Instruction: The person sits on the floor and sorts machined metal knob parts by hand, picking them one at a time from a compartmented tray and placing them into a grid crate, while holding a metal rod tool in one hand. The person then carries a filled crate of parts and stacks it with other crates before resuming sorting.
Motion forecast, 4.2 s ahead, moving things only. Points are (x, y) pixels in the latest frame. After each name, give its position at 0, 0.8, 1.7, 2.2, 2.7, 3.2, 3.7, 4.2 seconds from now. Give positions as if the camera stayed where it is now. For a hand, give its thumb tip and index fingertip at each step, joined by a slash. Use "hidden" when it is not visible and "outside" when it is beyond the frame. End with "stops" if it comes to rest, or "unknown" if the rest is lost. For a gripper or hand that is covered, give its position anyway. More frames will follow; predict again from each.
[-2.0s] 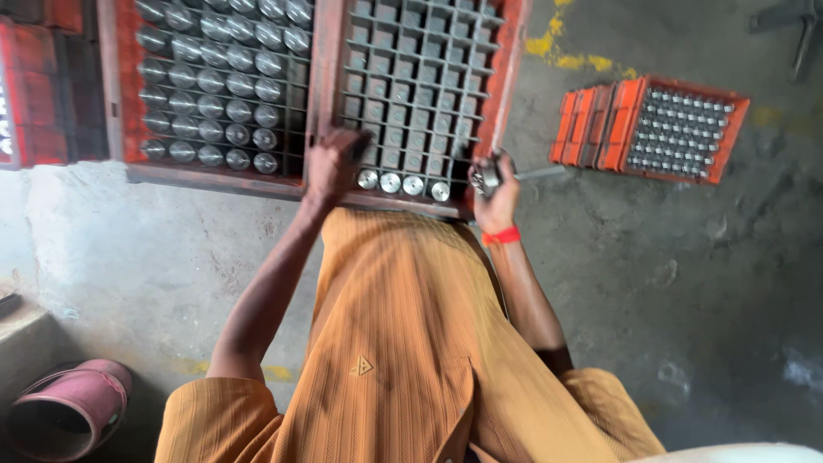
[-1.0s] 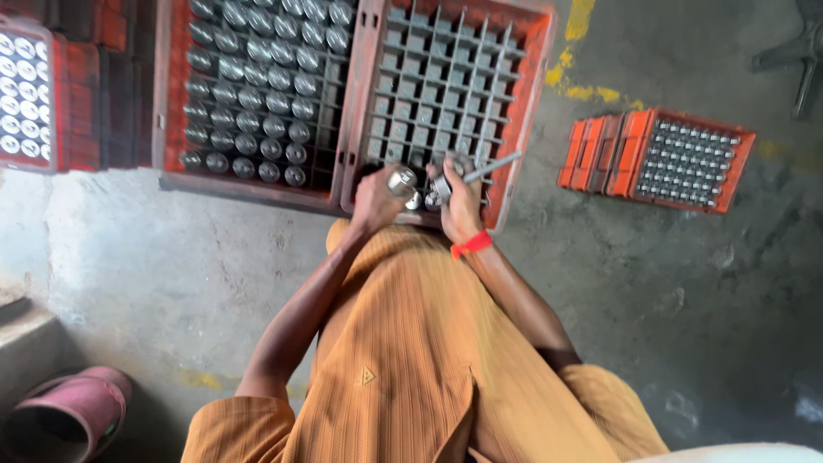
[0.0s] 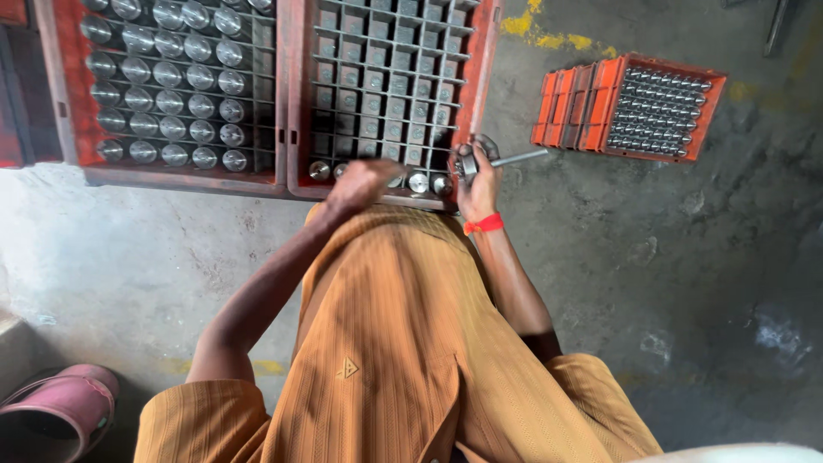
metal gauge tool with rod handle: (480, 165) (440, 190) (419, 144) (443, 160) (411, 177) (411, 154) (406, 149) (450, 151)
machined metal knob part: (261, 3) outside (366, 177) (320, 142) stops
machined metal knob part: outside outside outside outside outside (320, 111) (378, 176) (346, 145)
left hand: (388, 171)/(411, 166) (230, 30)/outside (382, 192)/(366, 168) (286, 110)/(292, 105) outside (351, 120)/(331, 89) (394, 195)/(384, 177) (325, 142)/(344, 125)
right hand: (476, 145)/(476, 141) (440, 167)/(431, 167) (404, 126)/(404, 120) (449, 134)/(435, 135) (410, 157)/(397, 167) (402, 138)/(400, 131) (387, 137)/(386, 129) (444, 129)/(444, 125)

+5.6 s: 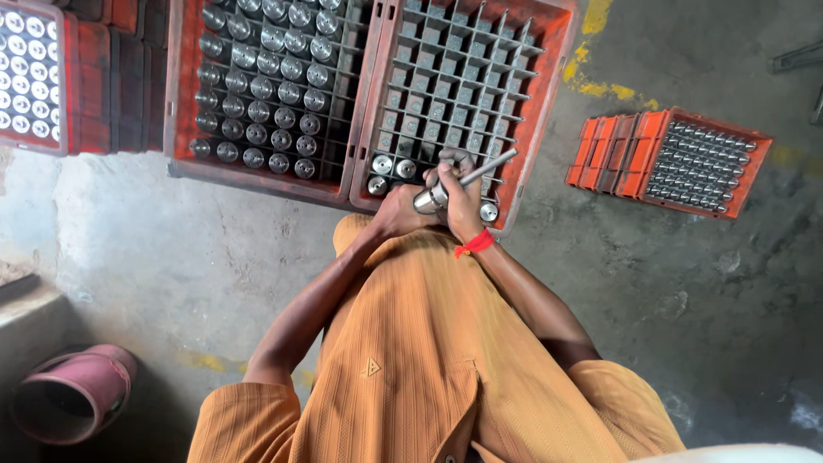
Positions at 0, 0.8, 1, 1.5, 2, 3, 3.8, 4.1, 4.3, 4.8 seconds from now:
metal gauge tool with rod handle: (459, 184) (507, 196) (496, 193) (470, 193) (477, 188) (512, 193) (474, 203) (468, 178) (467, 193) (528, 188)
machined metal knob part: (427, 201) (428, 174) stops
machined metal knob part: (306, 145) (306, 145) (326, 149) (373, 157) (444, 205) (448, 179) stops
machined metal knob part: (305, 168) (305, 168) (305, 168) (305, 168) (305, 168) (305, 168) (297, 147) (425, 198) (439, 205) (462, 186)
left hand: (435, 220)/(427, 205) (339, 162)/(341, 150) (319, 149)/(300, 133) (392, 163)/(374, 136) (446, 215)/(446, 192) (400, 188)/(422, 174) (329, 150)/(320, 140) (429, 207)/(425, 185) (443, 220)/(433, 204) (448, 205)/(470, 188)
right hand: (441, 165)/(442, 158) (533, 178)/(515, 178) (497, 169)/(482, 178) (465, 174)/(463, 174) (465, 166)/(468, 160) (514, 172)/(512, 169) (468, 182)/(458, 183) (457, 161)/(458, 157) (454, 174)/(454, 167) (525, 168)/(525, 163)

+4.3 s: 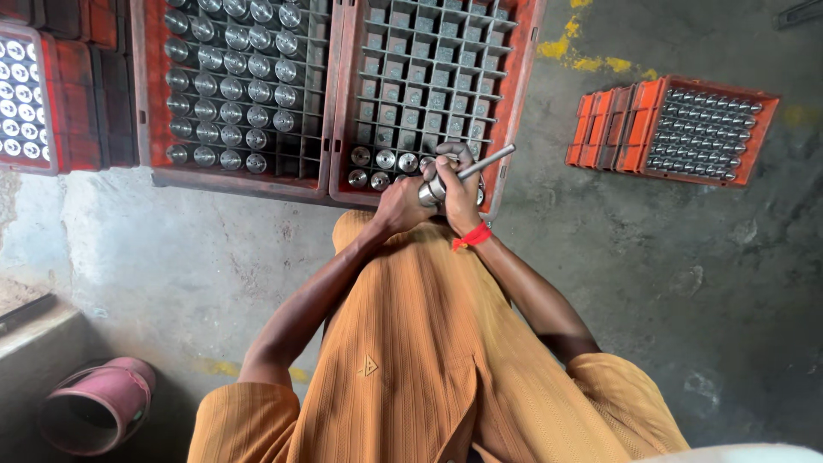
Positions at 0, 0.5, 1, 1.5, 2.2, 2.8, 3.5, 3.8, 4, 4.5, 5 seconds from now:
metal gauge tool with rod handle: (455, 177) (520, 168) (497, 178) (459, 180) (499, 170) (524, 192) (456, 174) (445, 157) (447, 169) (488, 163) (475, 176)
machined metal knob part: (430, 193) (451, 172) (457, 168) stops
machined metal knob part: (283, 120) (283, 120) (283, 120) (340, 136) (447, 191) (480, 172) stops
machined metal knob part: (284, 95) (284, 95) (284, 95) (284, 95) (284, 95) (284, 95) (339, 123) (412, 180) (420, 187) (369, 131) (368, 131)
left hand: (435, 209)/(424, 193) (439, 192)/(460, 174) (304, 127)/(282, 108) (362, 132)/(356, 129) (457, 210)/(448, 175) (344, 132)/(346, 126) (373, 126)/(365, 132) (416, 196)/(412, 178) (429, 207)/(420, 190) (366, 158)/(375, 129) (316, 75)/(292, 56)
right hand: (439, 159)/(440, 152) (514, 148)/(515, 143) (496, 154)/(482, 163) (452, 163)/(448, 161) (491, 150)/(494, 142) (553, 175)/(537, 175) (449, 158)/(446, 154) (430, 138)/(433, 133) (426, 152)/(426, 145) (481, 144)/(482, 139) (467, 160)/(467, 155)

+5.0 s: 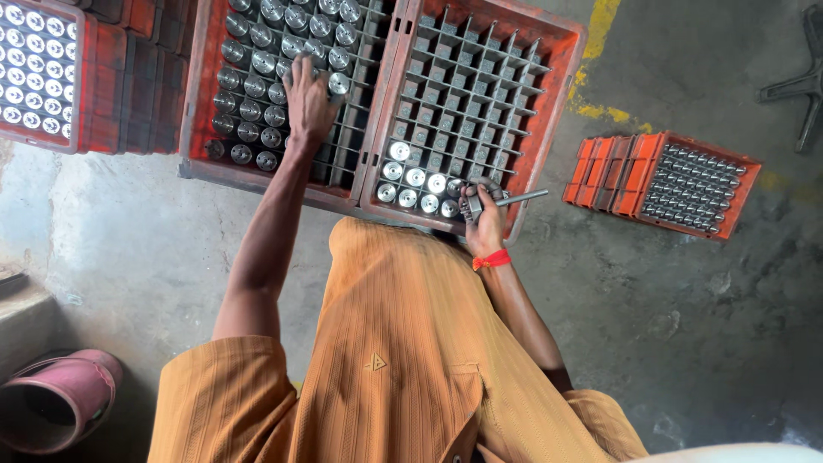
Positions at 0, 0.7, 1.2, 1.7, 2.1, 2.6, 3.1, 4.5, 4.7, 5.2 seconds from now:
metal gauge tool with rod handle: (486, 205) (466, 184) (503, 177) (492, 203) (490, 218) (473, 182) (512, 176) (477, 175) (467, 193) (522, 186)
machined metal knob part: (338, 84) (431, 205) (420, 170) (420, 157) stops
machined metal knob part: (339, 58) (339, 58) (339, 58) (339, 58) (331, 64) (434, 200) (433, 176) (440, 163) stops
machined metal knob part: (346, 33) (346, 33) (346, 33) (346, 33) (346, 33) (346, 33) (346, 33) (432, 192) (437, 206) (451, 170)
left hand: (349, 92)/(330, 72) (434, 221)/(429, 204) (420, 185)/(415, 155) (349, 74)/(336, 53) (353, 71)/(334, 49) (435, 212)/(431, 198) (433, 188)/(429, 156) (436, 204)/(435, 186) (439, 223)/(433, 209) (424, 185)/(462, 161)
right hand: (480, 189)/(481, 184) (453, 164)/(455, 158) (498, 159)/(499, 154) (487, 185)/(488, 180) (483, 199)/(484, 194) (460, 161)/(463, 157) (508, 158)/(510, 152) (462, 156)/(464, 151) (450, 174)/(451, 169) (520, 169)/(521, 162)

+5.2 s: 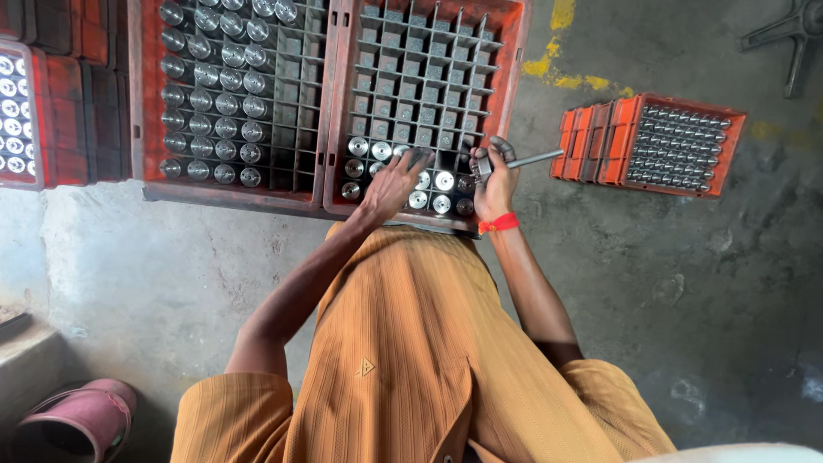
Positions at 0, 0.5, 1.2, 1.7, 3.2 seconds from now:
metal gauge tool with rod handle: (496, 166) (481, 193) (455, 182) (445, 182) (473, 206)
machined metal knob part: (285, 10) (285, 10) (345, 121) (423, 199) (455, 163)
machined metal knob part: outside outside outside hidden (279, 26)
left hand: (397, 177)/(432, 148) (303, 29)/outside (368, 124)/(368, 114) (430, 222)/(424, 208) (312, 35)/(291, 18)
right hand: (492, 148)/(492, 141) (474, 173)/(477, 166) (445, 165)/(445, 158) (427, 169)/(425, 162) (466, 191)/(467, 184)

